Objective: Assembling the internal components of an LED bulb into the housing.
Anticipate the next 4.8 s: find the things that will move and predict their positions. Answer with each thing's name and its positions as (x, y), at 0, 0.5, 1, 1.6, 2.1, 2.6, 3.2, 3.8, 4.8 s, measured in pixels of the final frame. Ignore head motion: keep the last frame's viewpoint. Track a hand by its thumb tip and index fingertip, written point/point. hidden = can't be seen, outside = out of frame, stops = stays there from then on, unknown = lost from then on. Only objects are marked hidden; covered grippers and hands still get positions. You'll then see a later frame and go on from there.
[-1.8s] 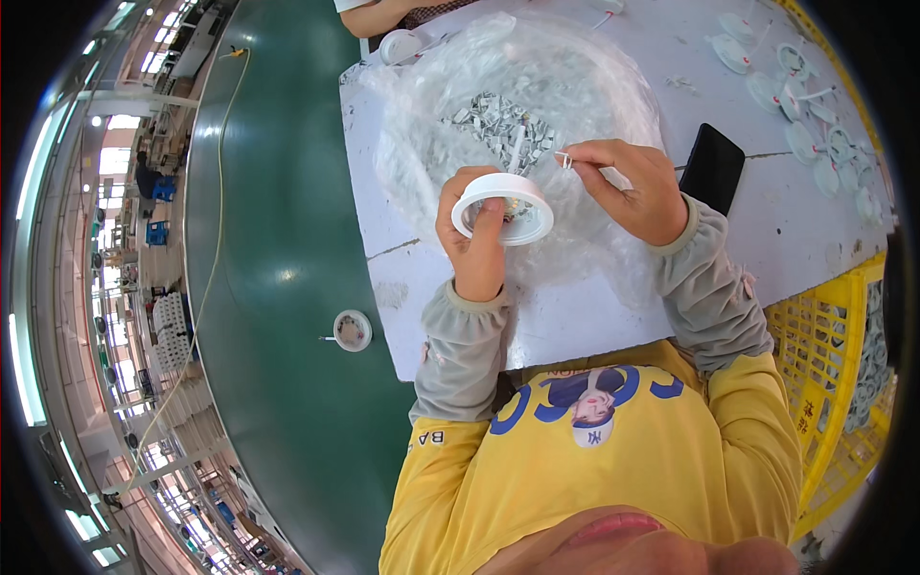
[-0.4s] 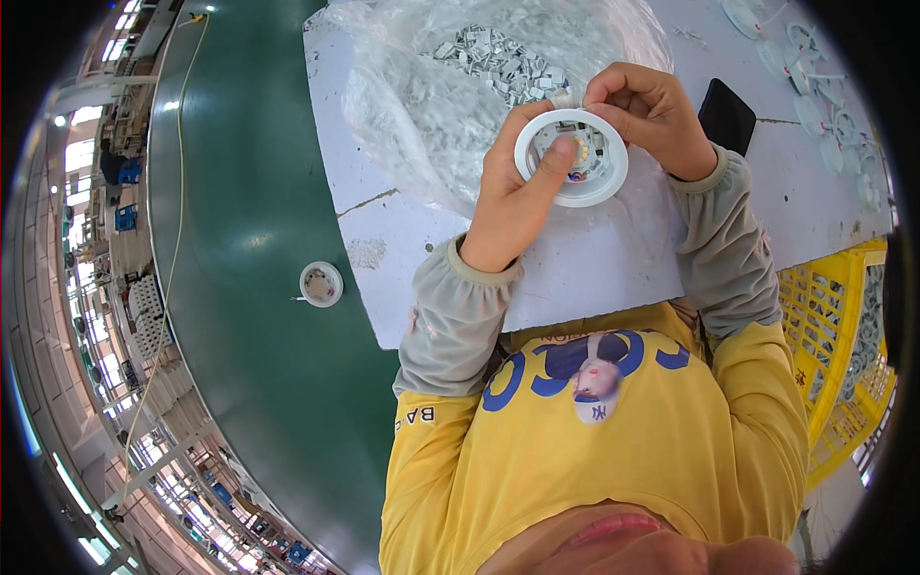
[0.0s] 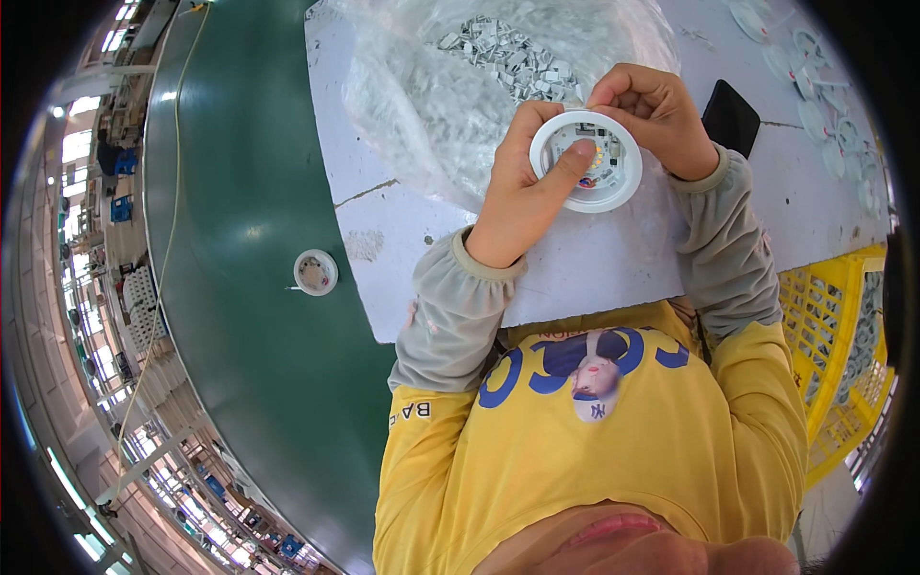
white round LED housing with wire: (585, 161) (586, 164) (588, 166) (588, 177) (585, 149) (561, 203) (550, 205) (531, 188) (521, 123)
left hand: (590, 146)/(580, 122) (591, 151)/(580, 133) (592, 152)/(585, 140) (560, 127)/(576, 151) (581, 136)/(585, 131) (544, 154)/(582, 161) (508, 150)/(579, 166) (524, 129)/(558, 145) (412, 120)/(436, 82)
right hand: (600, 113)/(592, 105) (604, 116)/(589, 112) (606, 154)/(588, 111) (596, 155)/(591, 119) (599, 147)/(606, 107) (600, 172)/(573, 131) (603, 201)/(565, 156) (581, 214)/(587, 175) (652, 119)/(643, 100)

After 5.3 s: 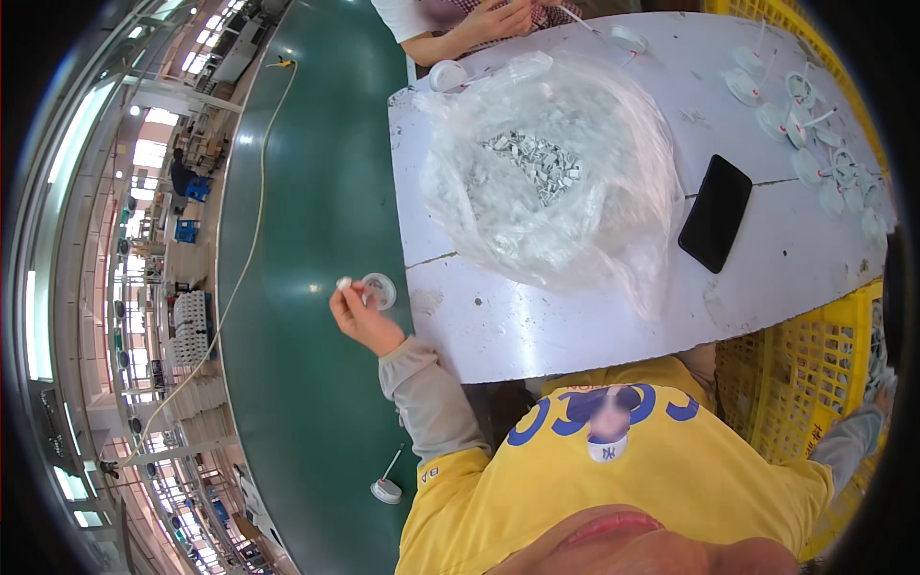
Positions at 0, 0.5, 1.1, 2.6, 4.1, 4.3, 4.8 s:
white round LED housing with wire: (378, 292) (385, 279) (364, 290) (589, 234) (622, 243) stops
left hand: (344, 293)/(345, 287) (384, 285)/(362, 283) (365, 294)/(359, 287) (581, 219)/(575, 204) (615, 229)/(605, 203) (616, 231)/(608, 214) (615, 229)/(605, 213)

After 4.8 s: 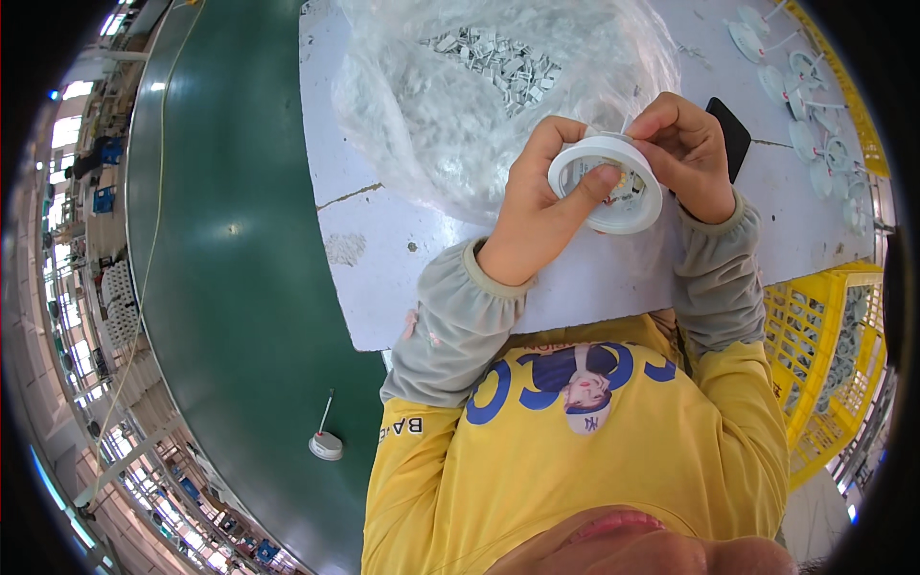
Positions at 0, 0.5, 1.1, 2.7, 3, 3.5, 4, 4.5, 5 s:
white round LED housing with wire: (605, 184) (619, 230) (598, 211) (564, 159) (548, 141) (557, 144) (558, 152) (550, 147) (554, 159)
small white plastic clip: (620, 135) (656, 128) hidden hidden hidden hidden hidden hidden (622, 111)
left hand: (615, 172)/(598, 146) (622, 231)/(620, 208) (606, 214)/(601, 211) (542, 197)/(528, 89) (463, 137)/(524, 82) (506, 133)/(542, 94) (510, 141)/(537, 103) (487, 132)/(532, 103) (507, 148)/(547, 119)
right hand: (638, 148)/(635, 135) (673, 138)/(673, 122) (677, 151)/(677, 140) (602, 166)/(603, 157) (594, 178)/(603, 144) (593, 175)/(582, 131) (597, 157)/(584, 137) (595, 152)/(579, 134) (619, 125)/(602, 85)

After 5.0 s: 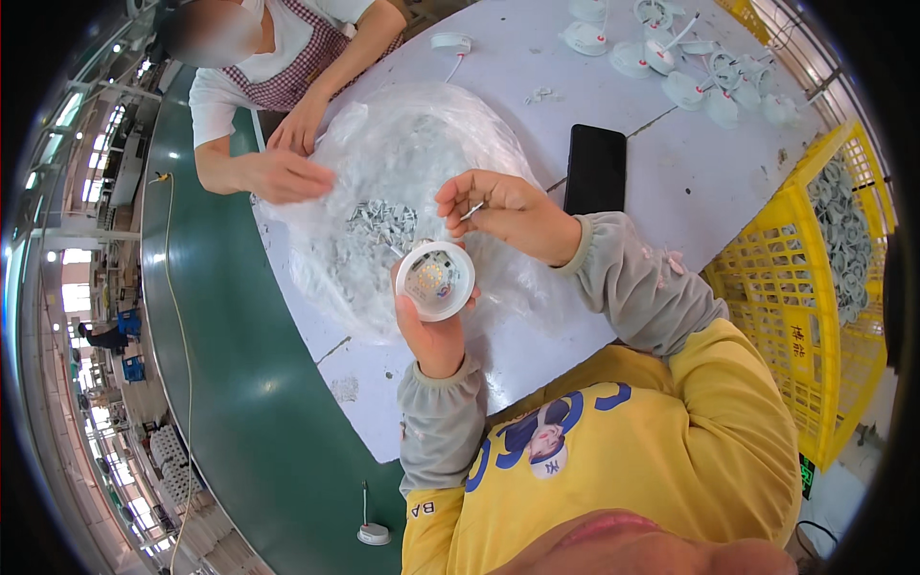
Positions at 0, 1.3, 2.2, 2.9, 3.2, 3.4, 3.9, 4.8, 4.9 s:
white round LED housing with wire: (434, 280) (399, 276) (438, 275) (471, 281) (473, 276) (472, 277) (463, 277) (471, 283) (471, 282)
small white plastic clip: (471, 211) (425, 214) (454, 230) (457, 240) hidden hidden hidden hidden hidden
left hand: (390, 294)/(423, 249) (373, 278)/(417, 235) (377, 279)/(416, 246) (445, 264)/(457, 249) (449, 266)/(458, 250) (446, 267)/(454, 250) (449, 268)/(444, 248) (454, 275)/(455, 258) (437, 276)/(450, 261)
right hand: (477, 223)/(445, 203) (416, 229)/(401, 221) (471, 231)/(460, 222) (473, 243)/(462, 237) (478, 242)/(467, 235) (477, 240)/(467, 234) (476, 267)/(454, 245) stops

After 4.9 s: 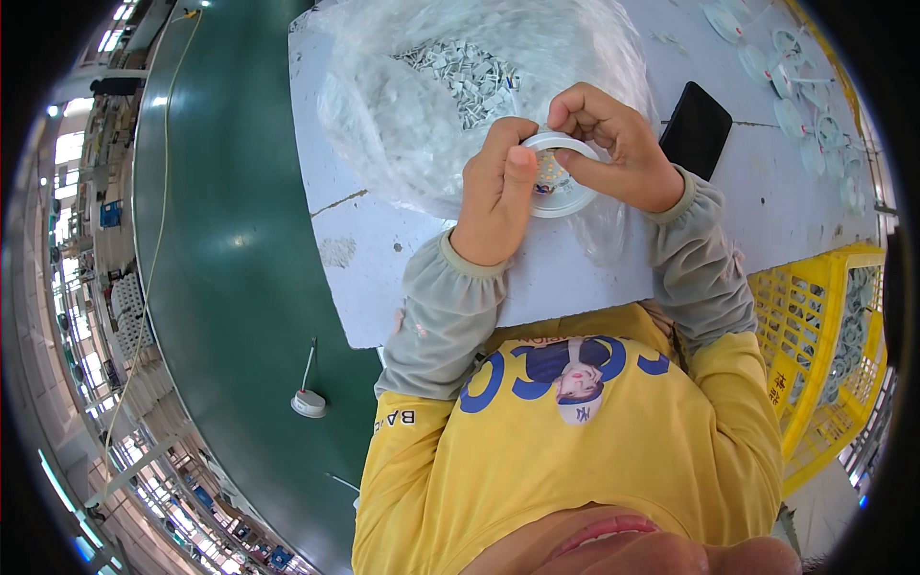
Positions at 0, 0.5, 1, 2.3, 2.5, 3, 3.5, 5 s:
left hand: (533, 148)/(540, 141) (514, 134)/(542, 152) (510, 135)/(539, 150) (514, 138)/(534, 147) (517, 138)/(535, 149) (525, 144)/(542, 153) stops

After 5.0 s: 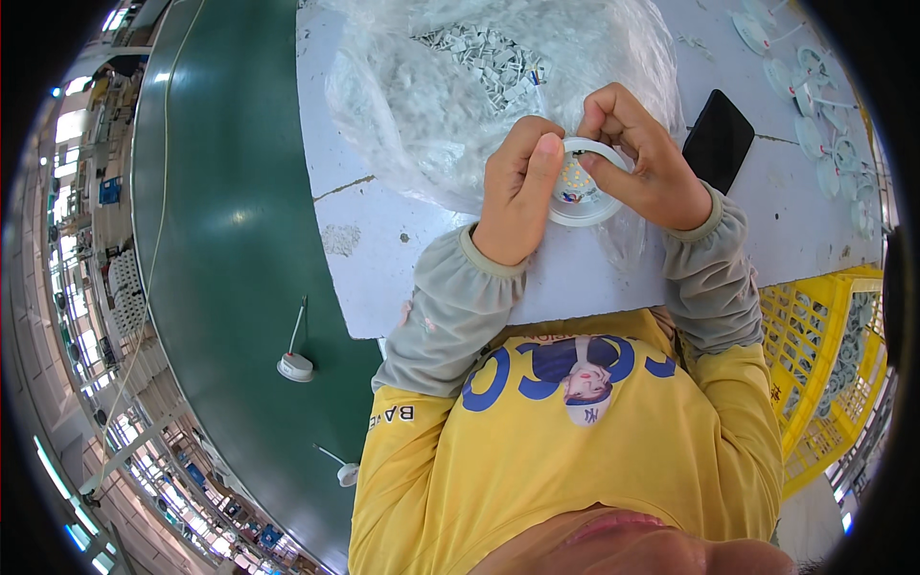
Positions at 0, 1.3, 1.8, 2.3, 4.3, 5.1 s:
white round LED housing with wire: (581, 181) (525, 198) (553, 213) (555, 214) (510, 184) hidden
left hand: (551, 139)/(565, 153) (556, 164)/(516, 136) (588, 178)/(571, 152) (535, 151)/(568, 163) (492, 146)/(523, 138) (497, 125)/(522, 122)
right hand: (586, 165)/(591, 130) (565, 235)/(573, 195) (600, 191)/(578, 151) (606, 213)/(578, 176) (587, 185)/(588, 152) (829, 356)/(829, 359)

